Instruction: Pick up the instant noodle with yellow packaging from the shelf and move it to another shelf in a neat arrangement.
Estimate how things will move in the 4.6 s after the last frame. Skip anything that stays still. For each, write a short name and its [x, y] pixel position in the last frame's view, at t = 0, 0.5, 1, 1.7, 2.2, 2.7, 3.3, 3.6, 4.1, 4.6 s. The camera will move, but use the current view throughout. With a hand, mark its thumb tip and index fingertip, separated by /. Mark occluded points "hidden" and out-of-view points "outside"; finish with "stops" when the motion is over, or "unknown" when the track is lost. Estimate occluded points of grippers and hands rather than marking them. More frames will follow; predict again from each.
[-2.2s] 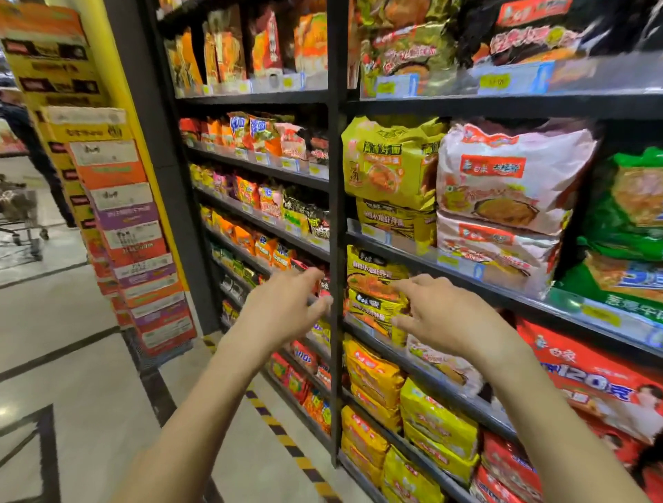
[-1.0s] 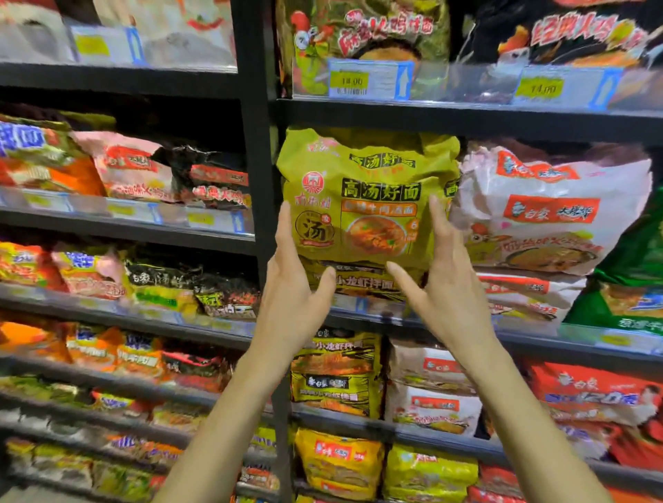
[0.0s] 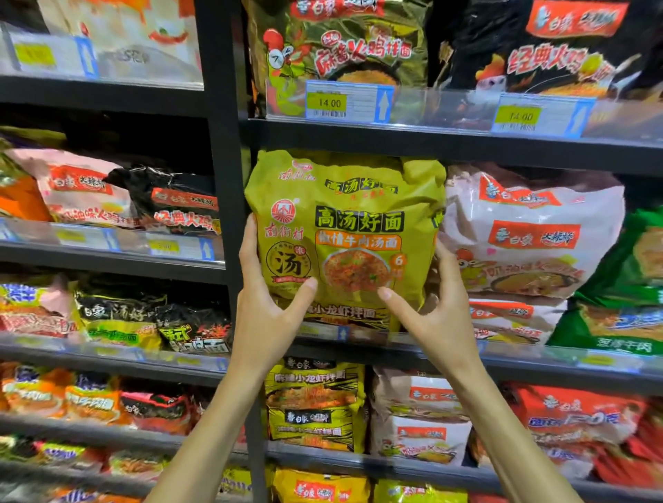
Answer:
yellow instant noodle multipack: [347, 228] [355, 235] [363, 241] [354, 283] [569, 410] hidden hidden hidden hidden hidden
left hand: [311, 279]/[254, 218] [314, 304]/[265, 239] [329, 320]/[271, 253] [304, 378]/[238, 287] outside/[321, 369] unknown
right hand: [383, 288]/[419, 234] [395, 299]/[418, 241] [399, 316]/[430, 247] [413, 373]/[469, 271] outside unknown

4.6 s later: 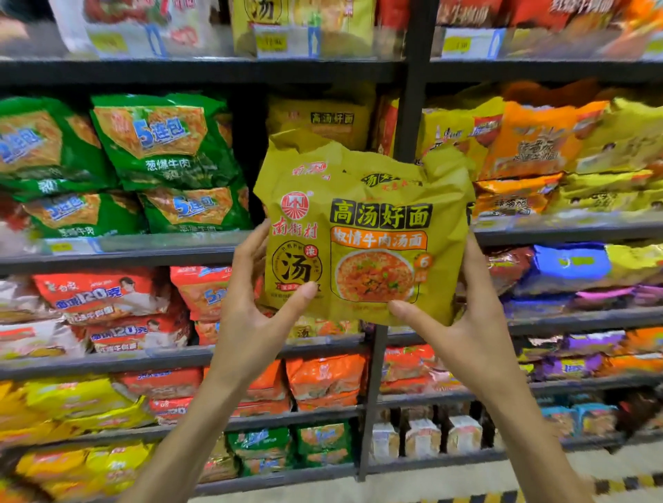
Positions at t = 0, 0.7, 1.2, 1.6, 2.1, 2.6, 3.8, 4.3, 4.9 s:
yellow instant noodle multipack: [363, 230] [341, 142] [337, 149] [320, 148] [327, 146] [331, 144] [319, 148] stops
left hand: [314, 283]/[275, 219] [296, 177]/[260, 130] [298, 188]/[260, 145] [290, 184]/[251, 144] [290, 184]/[259, 163] [278, 180]/[251, 142] [277, 165]/[259, 128] [281, 173]/[257, 131] [270, 177]/[250, 134]
right hand: [391, 305]/[446, 220] [356, 178]/[397, 115] [357, 189]/[391, 132] [345, 187]/[367, 138] [343, 179]/[369, 143] [343, 181]/[370, 137] [340, 163]/[358, 114] [343, 170]/[361, 118] [344, 174]/[362, 123]

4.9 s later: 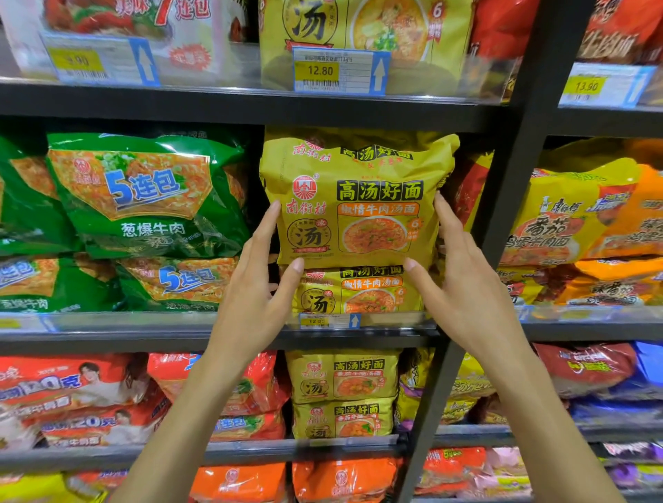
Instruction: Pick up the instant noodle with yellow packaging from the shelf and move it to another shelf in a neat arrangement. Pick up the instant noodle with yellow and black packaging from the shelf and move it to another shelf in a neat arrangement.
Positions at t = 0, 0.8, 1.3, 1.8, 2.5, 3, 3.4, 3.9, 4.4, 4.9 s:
left hand: [298, 258]/[274, 199] [325, 328]/[322, 284] [440, 418]/[419, 340] outside outside outside outside outside outside outside
right hand: [407, 259]/[443, 190] [446, 328]/[450, 266] [594, 459]/[572, 364] outside outside outside outside outside outside outside

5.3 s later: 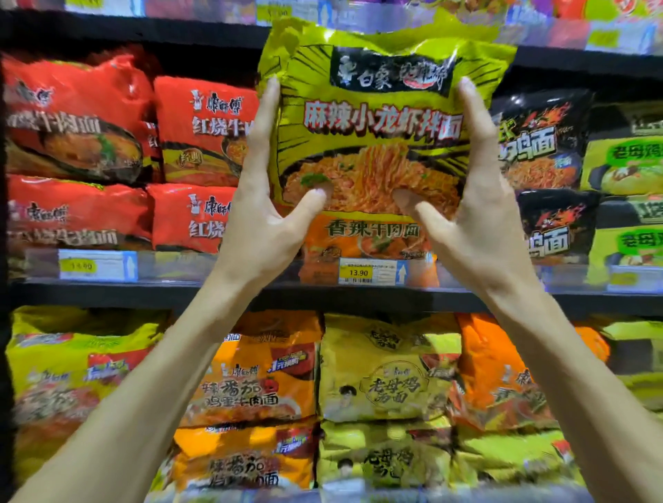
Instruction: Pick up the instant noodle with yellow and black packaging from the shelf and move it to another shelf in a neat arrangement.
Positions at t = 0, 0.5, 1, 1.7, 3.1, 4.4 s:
yellow and black instant noodle multipack: [378, 120] [241, 196] hidden hidden hidden hidden
left hand: [319, 190]/[272, 104] [161, 285]/[81, 162] unknown
right hand: [406, 198]/[466, 95] [293, 304]/[358, 144] unknown

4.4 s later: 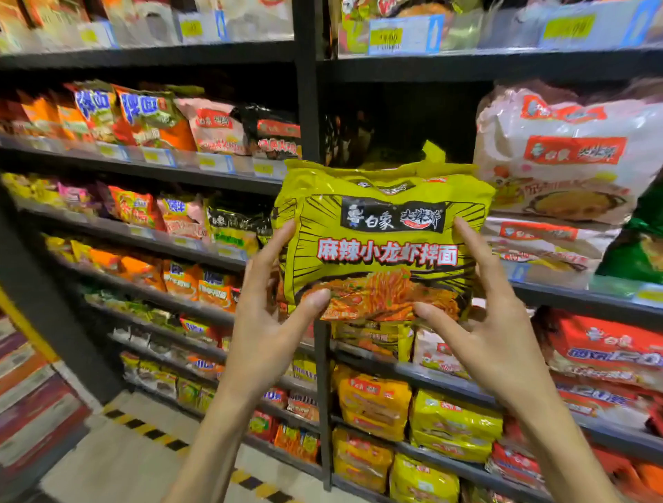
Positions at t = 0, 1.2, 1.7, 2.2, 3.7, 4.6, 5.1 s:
yellow and black instant noodle multipack: [381, 244] [403, 138] [401, 142] [403, 142] [400, 148] [400, 148] hidden
left hand: [324, 288]/[292, 220] [349, 204]/[338, 136] [359, 179]/[345, 128] [358, 181]/[344, 134] [357, 227]/[362, 198] outside unknown
right hand: [417, 306]/[459, 218] [433, 216]/[439, 155] [429, 190]/[458, 136] [429, 188]/[461, 137] [426, 252]/[437, 199] outside unknown

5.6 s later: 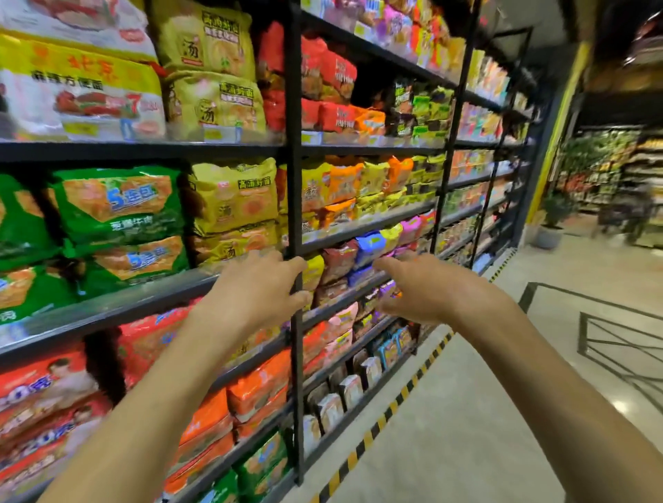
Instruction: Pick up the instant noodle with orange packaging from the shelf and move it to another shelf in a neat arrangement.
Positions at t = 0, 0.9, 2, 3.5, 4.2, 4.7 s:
orange instant noodle multipack: [398, 174] [398, 174] [398, 174] [401, 172] [407, 172] [414, 172]
left hand: [314, 291]/[306, 261] [486, 251]/[472, 234] [469, 210]/[458, 201] [400, 188]/[400, 166] [411, 186]/[410, 167] [416, 188]/[415, 168]
right hand: [376, 302]/[375, 261] [522, 254]/[511, 236] [494, 220]/[485, 209] [409, 184]/[415, 162] [414, 185]/[421, 165] [425, 184]/[429, 164]

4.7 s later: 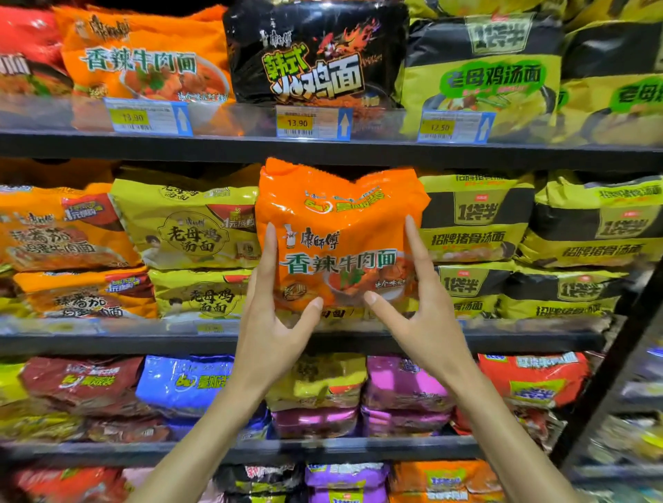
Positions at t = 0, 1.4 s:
orange instant noodle multipack: [340, 236] [66, 32]
left hand: [318, 295]/[269, 225] [31, 150]/outside
right hand: [367, 292]/[411, 216] [172, 139]/outside

